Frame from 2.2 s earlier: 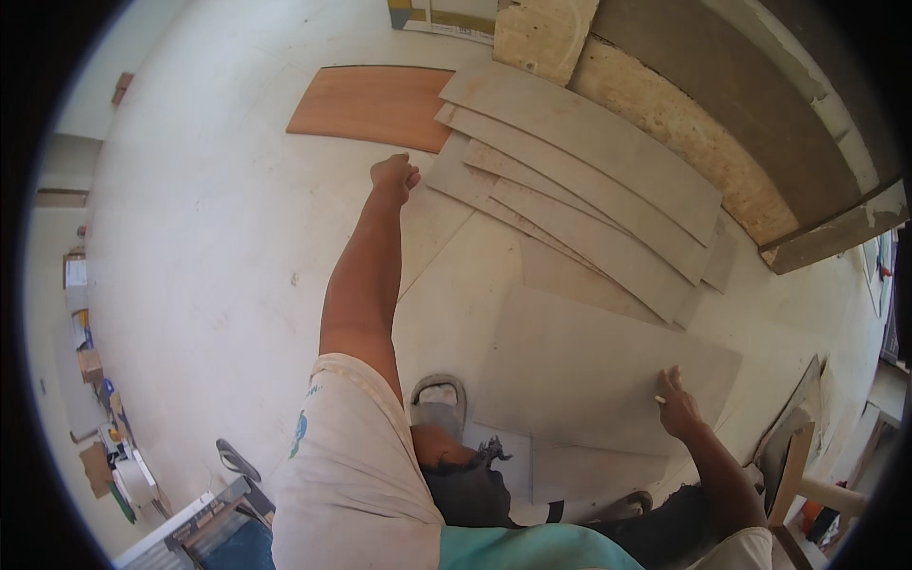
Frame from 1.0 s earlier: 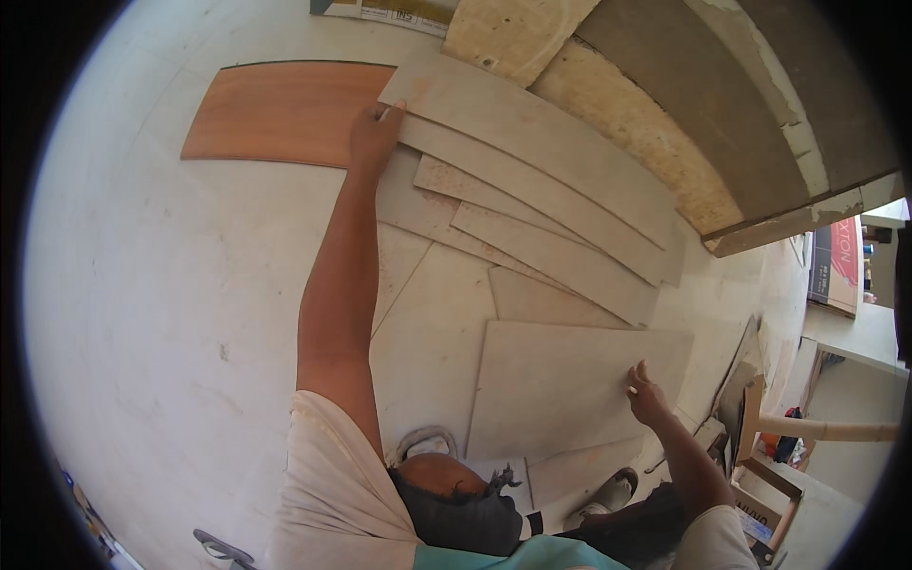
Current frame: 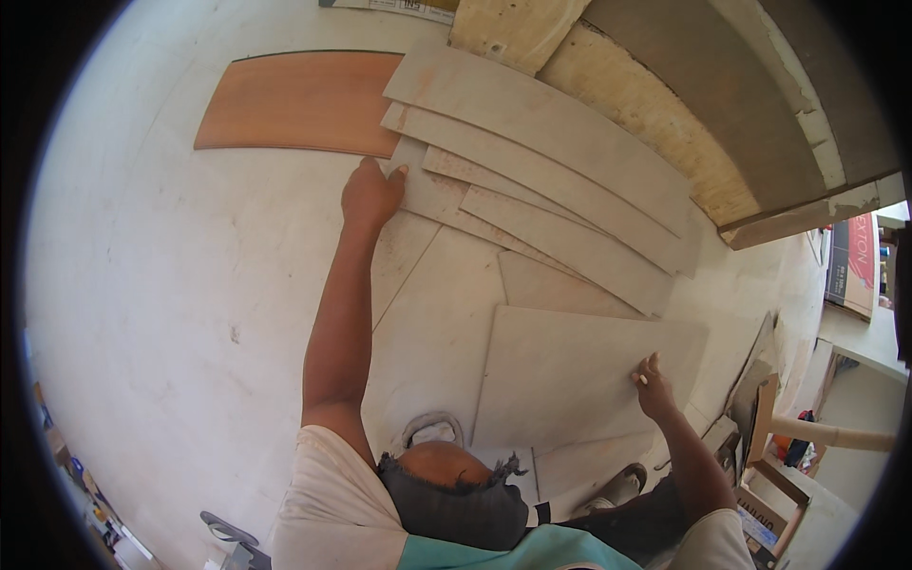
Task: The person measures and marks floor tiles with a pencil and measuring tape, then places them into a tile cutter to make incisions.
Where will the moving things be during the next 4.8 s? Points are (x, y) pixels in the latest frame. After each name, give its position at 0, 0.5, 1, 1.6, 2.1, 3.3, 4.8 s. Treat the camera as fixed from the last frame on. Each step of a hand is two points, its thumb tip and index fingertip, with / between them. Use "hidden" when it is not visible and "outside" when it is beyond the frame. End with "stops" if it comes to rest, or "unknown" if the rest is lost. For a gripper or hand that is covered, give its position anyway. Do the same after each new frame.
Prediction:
brown wood-grain plank: (302, 100) (302, 100) (302, 100) (302, 100) (302, 100) (302, 100) (359, 84)
stack of grey tile strips: (524, 211) (536, 235) (529, 263) (545, 279) stops
grey tile strip: (542, 125) (535, 141) (524, 169) (524, 165) (524, 165) (520, 173) (522, 225)
left hand: (406, 169)/(379, 174) (406, 220)/(383, 236) (412, 276)/(392, 290) (319, 138)/(325, 147) (330, 128)/(329, 141) (393, 120)/(375, 129) (369, 115)/(369, 128)

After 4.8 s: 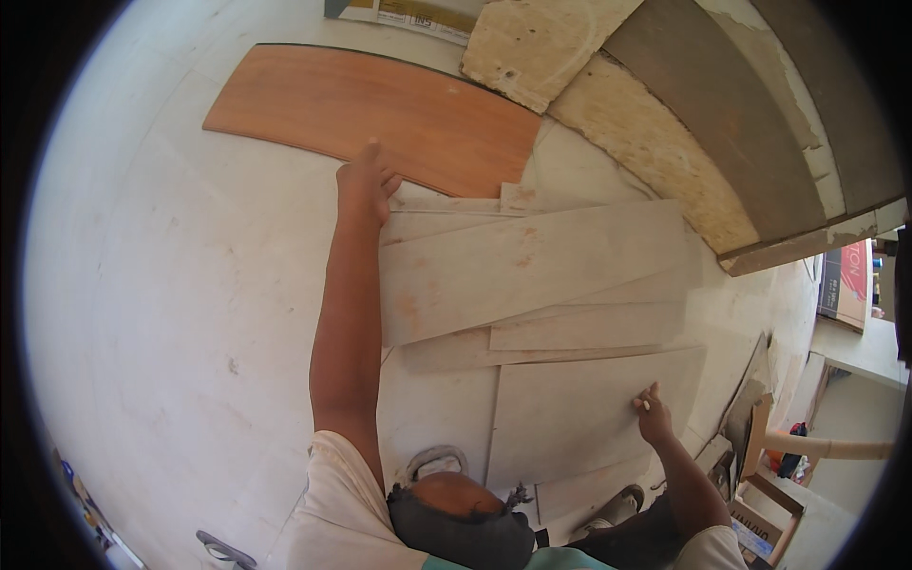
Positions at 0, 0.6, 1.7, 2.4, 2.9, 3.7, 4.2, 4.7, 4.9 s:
brown wood-grain plank: (373, 114) (378, 106) (374, 101) (131, 187) (149, 291) (704, 438) (720, 507) (669, 508) (624, 476)
black marker pen with white cap: (644, 403) (644, 404) (648, 399) (645, 390) (691, 366) (780, 399) (740, 407) (700, 422) (689, 413)
left hand: (376, 140)/(374, 153) (355, 136)/(363, 137) (362, 128)/(366, 141) (106, 212)/(118, 207) (61, 351)/(73, 340) (808, 524)/(809, 517) (672, 454)/(664, 449) (587, 436)/(576, 433) (539, 425)/(526, 412)
right hand: (638, 402)/(643, 391) (638, 400)/(642, 393) (639, 398)/(643, 395) (637, 391)/(649, 380) (689, 366)/(693, 351) (787, 399)/(777, 387) (746, 398)/(731, 401) (700, 407)/(689, 409) (685, 404)/(677, 407)

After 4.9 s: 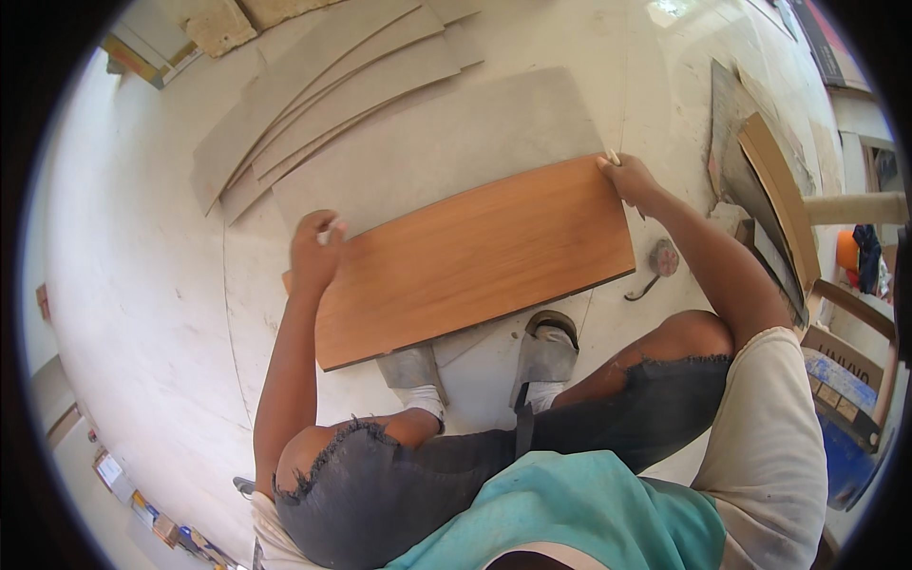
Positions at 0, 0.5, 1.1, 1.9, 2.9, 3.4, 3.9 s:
brown wood-grain plank: (467, 256) (452, 248) (455, 237) (473, 189) (463, 231) (461, 232) (451, 238)
black marker pen with white cap: (621, 171) (629, 150) (635, 144) hidden (614, 136) (612, 134) (627, 138)
left hand: (339, 226)/(329, 221) (308, 276)/(299, 277) (317, 263)/(302, 263) (294, 264)/(289, 268) (311, 269)/(302, 272) (311, 274)/(304, 275) (318, 264)/(310, 266)
right hand: (600, 158)/(602, 171) (612, 146)/(622, 156) (616, 141)/(626, 148) (580, 68)/(595, 77) (596, 139)/(608, 145) (595, 138)/(607, 142) (608, 137)/(622, 148)

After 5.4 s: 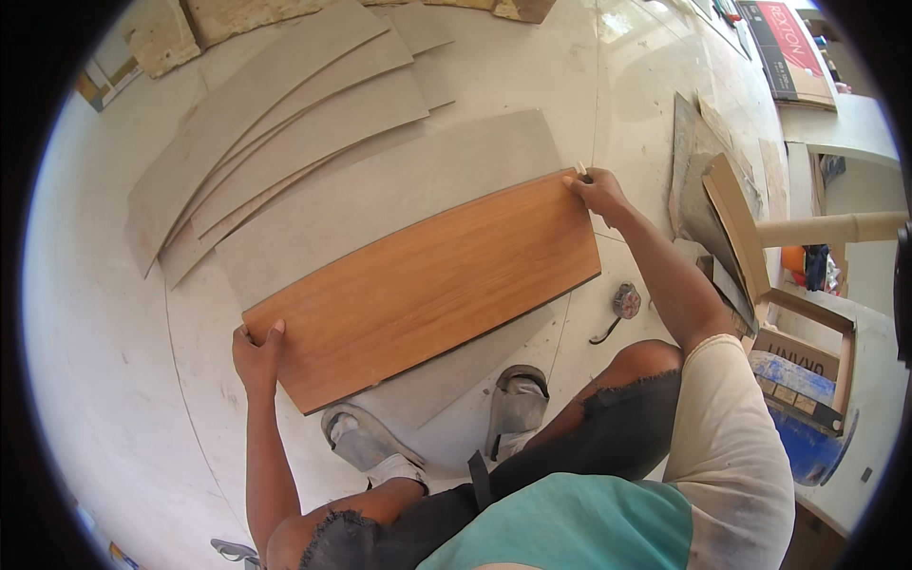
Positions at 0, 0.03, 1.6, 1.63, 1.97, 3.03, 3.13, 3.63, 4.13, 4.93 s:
black marker pen with white cap: (586, 175) (586, 176) (591, 179) (590, 179) (594, 180) (581, 176) (582, 175) (572, 171) (462, 147) (241, 287)
left hand: (278, 325)/(254, 327) (278, 325)/(254, 327) (281, 322)/(250, 324) (281, 322)/(250, 324) (282, 322)/(252, 321) (342, 322)/(336, 297) (353, 318)/(346, 295) (384, 317)/(369, 277) (381, 306)/(373, 270) (403, 315)/(400, 278)
right hand: (568, 180)/(581, 190) (567, 181)/(580, 190) (571, 177)/(585, 187) (570, 177)/(584, 187) (568, 180)/(578, 188) (559, 179)/(574, 188) (560, 178)/(574, 188) (559, 177)/(575, 184) (440, 122)/(459, 124) (231, 289)/(248, 293)

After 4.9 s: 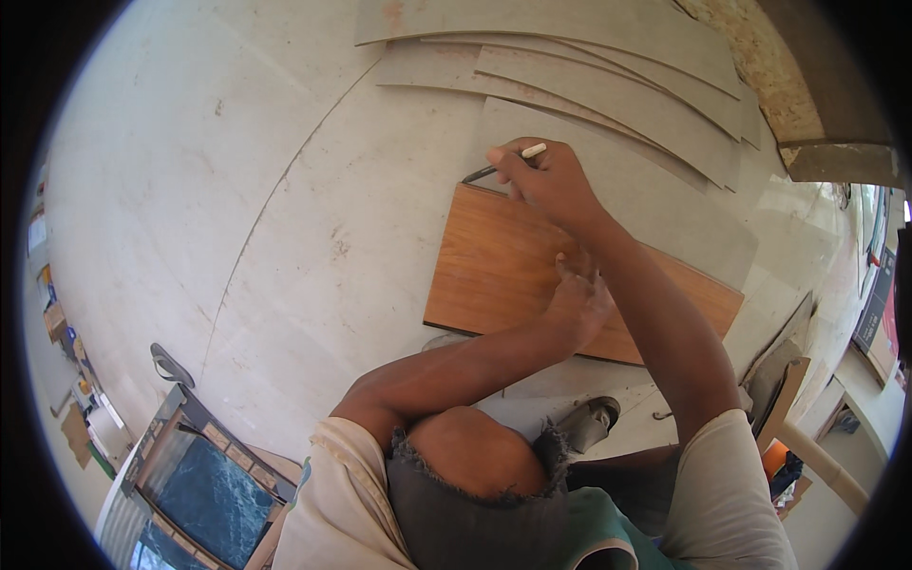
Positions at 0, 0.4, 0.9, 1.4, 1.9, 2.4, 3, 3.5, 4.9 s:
black marker pen with white cap: (503, 164) (520, 169) (506, 163) (525, 169) (644, 212) (709, 252) (746, 276) (757, 284) (736, 241)
left hand: (590, 306)/(608, 275) (588, 304)/(604, 270) (602, 304)/(614, 271) (588, 298)/(604, 265) (588, 295)/(604, 257) (580, 296)/(600, 257) (573, 295)/(596, 258) (570, 295)/(594, 258) (585, 297)/(599, 256)
right hand: (493, 156)/(500, 175) (510, 158)/(521, 180) (495, 154)/(506, 176) (513, 165)/(522, 178) (641, 208)/(641, 221) (709, 248)/(707, 255) (747, 272)/(744, 278) (759, 281)/(756, 286) (735, 239)/(728, 240)

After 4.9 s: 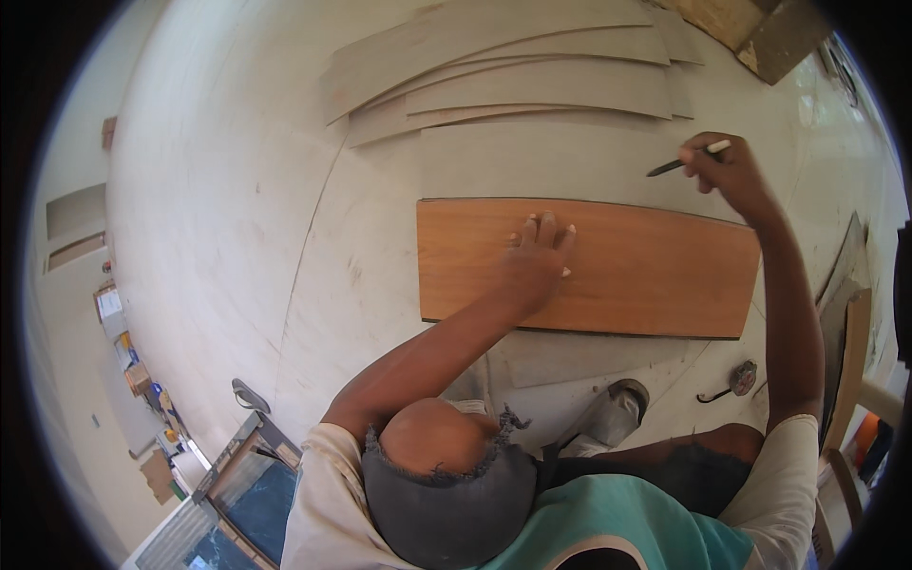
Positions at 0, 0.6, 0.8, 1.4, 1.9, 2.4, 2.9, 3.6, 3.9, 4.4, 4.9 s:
brown wood-grain plank: (591, 268) (591, 268) (591, 268) (591, 268) (591, 268) (591, 268) (591, 268) (591, 228) (595, 243) (600, 200) (587, 50)
black marker pen with white cap: (688, 158) (439, 169) (439, 172) (532, 148) (727, 260) hidden (850, 301) (803, 304) (801, 307) (808, 307) (806, 315)
left hand: (567, 272)/(570, 229) (565, 272)/(565, 252) (567, 271)/(565, 253) (570, 269)/(573, 227) (705, 181)/(690, 149) unknown
right hand: (682, 155)/(683, 162) (427, 170)/(441, 176) (426, 174)/(441, 180) (526, 155)/(537, 160) (723, 258)/(738, 262) unknown

